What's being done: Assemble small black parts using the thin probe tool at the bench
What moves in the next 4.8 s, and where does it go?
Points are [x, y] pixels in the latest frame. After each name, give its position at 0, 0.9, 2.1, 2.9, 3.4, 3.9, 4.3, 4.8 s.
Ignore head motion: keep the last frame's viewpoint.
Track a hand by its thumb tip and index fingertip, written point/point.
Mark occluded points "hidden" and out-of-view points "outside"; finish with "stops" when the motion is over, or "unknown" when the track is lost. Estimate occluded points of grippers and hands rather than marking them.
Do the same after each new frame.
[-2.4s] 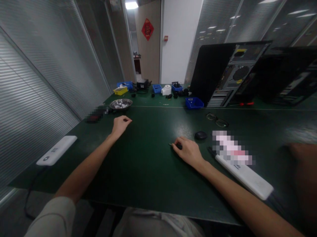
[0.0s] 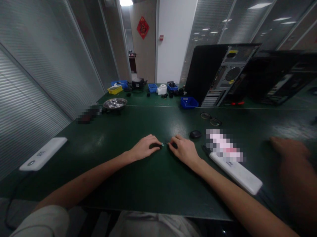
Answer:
small black part: [161, 145] [109, 120] hidden hidden hidden hidden hidden hidden
small black part: hidden hidden hidden [109, 121] [110, 121] [161, 146] stops
left hand: [159, 149]/[164, 145] [111, 119]/[109, 119] [110, 121]/[111, 120] [111, 121]/[108, 121] [112, 122]/[110, 122] [161, 151]/[159, 149] [160, 148]/[161, 145] [160, 150]/[163, 148]
right hand: [170, 144]/[172, 145] [170, 144]/[173, 145] [170, 144]/[172, 145] [170, 144]/[172, 145] [169, 144]/[171, 146] [167, 147]/[169, 147] [167, 147]/[169, 148] [165, 148]/[167, 149]

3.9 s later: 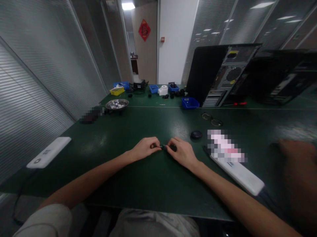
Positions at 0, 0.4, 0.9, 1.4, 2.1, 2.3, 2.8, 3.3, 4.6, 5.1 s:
small black part: [161, 147] [161, 146] [162, 148] [162, 147] [159, 144] [161, 146] [131, 124] [115, 122] hidden hidden
left hand: [162, 151]/[160, 149] [161, 149]/[162, 145] [161, 150]/[164, 149] [160, 149]/[165, 147] [158, 148]/[164, 141] [159, 148]/[164, 146] [131, 125]/[132, 122] [119, 122]/[117, 120] [116, 122]/[114, 120] [119, 122]/[117, 122]

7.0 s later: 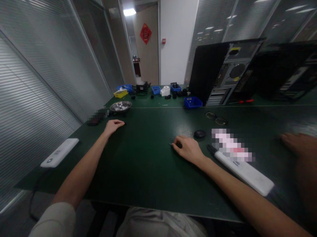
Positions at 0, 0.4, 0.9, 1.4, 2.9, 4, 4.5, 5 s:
small black part: [124, 124] [164, 147] [164, 147] [164, 147] [164, 146] [120, 123] [112, 122] hidden
left hand: [125, 123]/[125, 123] [164, 150]/[165, 147] [163, 150]/[164, 146] [162, 148]/[164, 147] [164, 149]/[170, 144] [123, 122]/[122, 121] [115, 122]/[112, 121] [115, 124]/[112, 122]

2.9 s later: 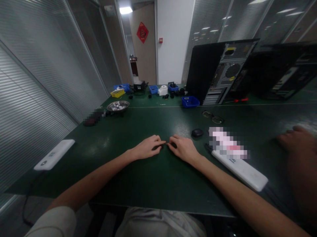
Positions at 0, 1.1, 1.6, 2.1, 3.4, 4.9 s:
small black part: [162, 145] [117, 123] [109, 122] hidden hidden hidden
left hand: [162, 149]/[168, 144] [120, 122]/[119, 121] [112, 123]/[109, 121] stops

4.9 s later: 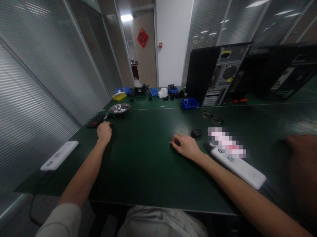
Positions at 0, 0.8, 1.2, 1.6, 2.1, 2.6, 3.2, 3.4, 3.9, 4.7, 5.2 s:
small black part: [111, 126] [110, 125] [113, 126] [162, 143] [164, 144] [164, 145] [162, 146] [162, 146] [165, 147] [111, 126] hidden
left hand: [113, 126]/[111, 124] [110, 126]/[108, 125] [114, 125]/[112, 125] [156, 141]/[156, 139] [162, 145]/[164, 143] [162, 147]/[166, 146] [161, 148]/[170, 142] [161, 148]/[170, 142] [162, 150]/[167, 146] [114, 125]/[111, 124] [114, 126]/[112, 124]
right hand: [173, 143]/[175, 144] [172, 142]/[175, 144] [172, 142]/[175, 143] [169, 144]/[171, 144] [169, 144]/[171, 145] [167, 146]/[168, 146] [170, 144]/[172, 144] [171, 144]/[173, 144] stops

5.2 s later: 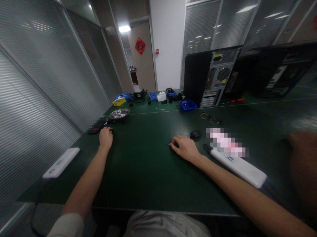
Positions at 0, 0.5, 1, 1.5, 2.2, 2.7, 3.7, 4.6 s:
small black part: hidden hidden hidden [126, 126] [162, 147] [163, 147] [164, 149] [163, 146]
left hand: [115, 131]/[112, 129] [115, 132]/[112, 130] [115, 132]/[112, 130] [128, 126]/[127, 126] [160, 148]/[162, 145] [161, 149]/[164, 147] [163, 151]/[167, 150] [161, 150]/[166, 145]
right hand: [172, 144]/[174, 145] [171, 144]/[174, 146] [171, 144]/[174, 145] [171, 144]/[174, 145] [170, 146]/[172, 147] [168, 149]/[169, 149] [167, 149]/[167, 149] [172, 144]/[175, 145]

